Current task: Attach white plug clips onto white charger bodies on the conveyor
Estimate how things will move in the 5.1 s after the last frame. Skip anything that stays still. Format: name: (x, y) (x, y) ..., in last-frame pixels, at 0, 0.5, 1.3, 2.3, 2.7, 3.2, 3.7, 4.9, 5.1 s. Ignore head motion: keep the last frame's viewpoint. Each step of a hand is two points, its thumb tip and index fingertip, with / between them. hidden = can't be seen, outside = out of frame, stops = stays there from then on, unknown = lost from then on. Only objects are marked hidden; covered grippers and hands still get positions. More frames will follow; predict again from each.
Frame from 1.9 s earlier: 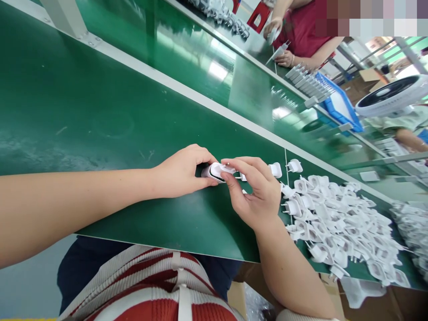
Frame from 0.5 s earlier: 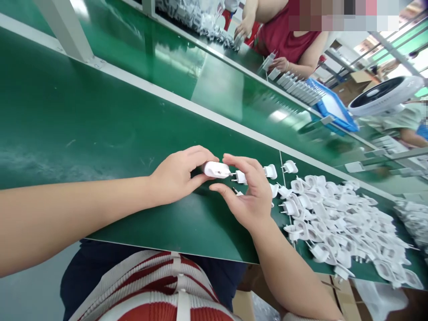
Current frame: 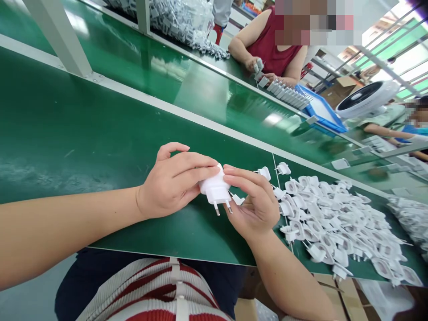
white charger body: (213, 181) (213, 184) (214, 186) (206, 192) (208, 191) (208, 191) (205, 181) (273, 86) (336, 86)
white two-pin plug clip: (219, 196) (227, 193) (231, 194) (223, 203) (221, 204) (210, 209) (206, 197) (280, 75) (352, 71)
left hand: (204, 178)/(220, 175) (207, 182)/(221, 174) (207, 201)/(236, 174) (201, 164)/(224, 182) (200, 168)/(224, 181) (200, 173)/(225, 183) (218, 182)/(219, 183) (209, 94)/(192, 90) (243, 100)/(237, 80)
right hand: (223, 187)/(226, 179) (224, 190)/(229, 178) (224, 190)/(231, 180) (215, 193)/(221, 188) (221, 193)/(221, 189) (218, 194)/(218, 194) (217, 190)/(215, 185) (243, 157)/(244, 160) (245, 152)/(246, 159)

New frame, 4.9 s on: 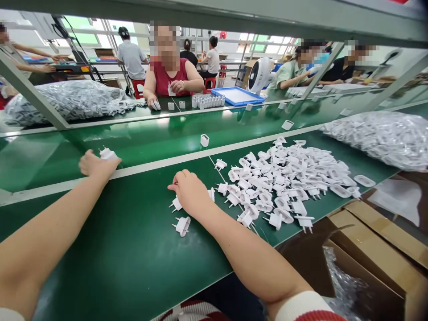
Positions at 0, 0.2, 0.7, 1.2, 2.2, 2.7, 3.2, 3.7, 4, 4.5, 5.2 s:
white charger body: (205, 140) (205, 140) (192, 141) (135, 219) (136, 234) (137, 235) (139, 233) (142, 232) (142, 232) (139, 232) (116, 236)
white two-pin plug clip: hidden hidden (177, 167) (160, 188) (146, 223) (150, 221) (150, 221) (154, 218) (151, 221) (151, 221) (143, 217)
left hand: (123, 154)/(108, 160) (148, 145)/(135, 135) (197, 146)/(193, 139) (147, 217)/(149, 195) (148, 235)/(150, 226) (148, 235)/(149, 228) (148, 235)/(149, 229) (149, 235)/(148, 231) (149, 235)/(148, 230) (147, 235)/(149, 229) (129, 241)/(134, 224)
right hand: (170, 185)/(176, 185) (162, 184)/(172, 186) (175, 168)/(181, 164) (158, 183)/(158, 186) (141, 229)/(135, 222) (143, 226)/(138, 225) (144, 225)/(137, 225) (145, 223)/(140, 222) (145, 227)/(136, 227) (144, 226)/(138, 227) (135, 240)/(122, 222)

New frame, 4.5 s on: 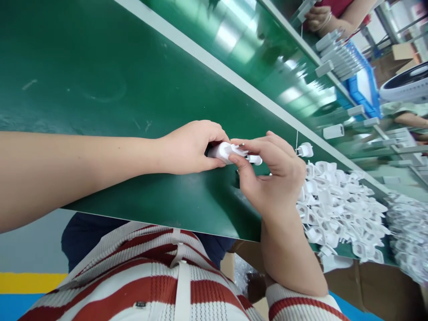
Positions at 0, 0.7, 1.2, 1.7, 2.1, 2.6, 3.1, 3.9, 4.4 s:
white charger body: (218, 152) (239, 144) (239, 168) (238, 171) (243, 171) (240, 173) (243, 173) stops
white two-pin plug clip: (230, 150) (259, 139) (270, 181) (270, 185) (270, 184) (274, 190) (276, 194) (272, 196) (270, 195)
left hand: (228, 163)/(224, 156) (241, 162)/(249, 145) (234, 196)/(281, 175) (236, 146)/(264, 170) (240, 169)/(262, 178) (240, 142)/(256, 167) (237, 198)/(282, 173) (240, 194)/(291, 177) (237, 195)/(287, 172)
right hand: (238, 153)/(232, 149) (237, 164)/(271, 133) (248, 173)/(276, 157) (241, 174)/(263, 161) (241, 175)/(264, 161) (242, 178)/(268, 163) (246, 176)/(275, 164) (248, 173)/(277, 164) (248, 172)/(276, 164)

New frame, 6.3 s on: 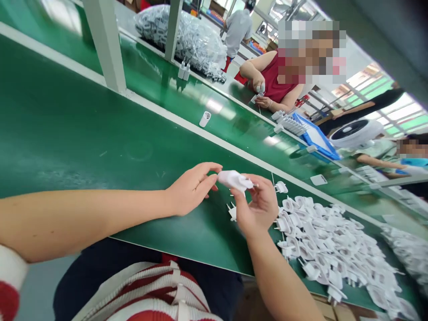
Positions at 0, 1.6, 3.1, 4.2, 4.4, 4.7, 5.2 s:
white charger body: (229, 178) (186, 108) stops
white two-pin plug clip: (244, 183) (188, 99) stops
white charger body: (205, 119) (209, 164) (225, 187) (209, 188) (214, 191) (225, 190) (190, 107)
white two-pin plug clip: hidden (247, 178) (236, 179) (217, 187) (221, 188) (226, 180) (190, 100)
white two-pin plug clip: (233, 213) (233, 213) (233, 213) (233, 213) (233, 213) (233, 213) (233, 199)
left hand: (216, 178)/(221, 172) (205, 167)/(200, 159) (216, 198)/(219, 189) (216, 198)/(216, 190) (216, 198)/(219, 186) (220, 188)/(220, 177) (200, 110)/(191, 106)
right hand: (232, 190)/(243, 180) (237, 180)/(235, 167) (233, 182)/(232, 177) (221, 189)/(216, 187) (221, 189)/(215, 187) (226, 208)/(239, 167) (241, 207)/(234, 192)

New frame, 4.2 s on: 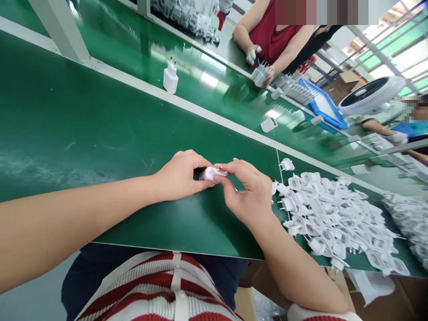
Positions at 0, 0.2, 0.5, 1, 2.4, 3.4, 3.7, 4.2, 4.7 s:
white charger body: (205, 176) (215, 181) (236, 178) (178, 75) hidden hidden hidden hidden hidden
white two-pin plug clip: (215, 173) (220, 174) (226, 163) (176, 66) (128, 42) stops
white charger body: (269, 125) (269, 125) (269, 125) (269, 125) (240, 180) (223, 174) (218, 174) (226, 174) (239, 124)
white two-pin plug clip: (237, 198) (237, 198) (237, 198) (239, 182) (311, 158) (239, 171) (234, 172) (243, 171) (240, 117)
left hand: (216, 184)/(215, 175) (216, 184)/(218, 169) (220, 172)/(219, 159) (189, 77)/(178, 73) (231, 186)/(230, 160) (224, 181)/(223, 175) (224, 182)/(222, 175) (224, 182)/(221, 175) (221, 133)/(214, 127)
right hand: (221, 174)/(214, 172) (220, 174)/(213, 172) (228, 196)/(242, 145) (244, 190)/(236, 174) (281, 160)/(270, 145) (231, 171)/(230, 166) (230, 173)/(223, 169) (228, 171)/(221, 169) (263, 198)/(270, 173)

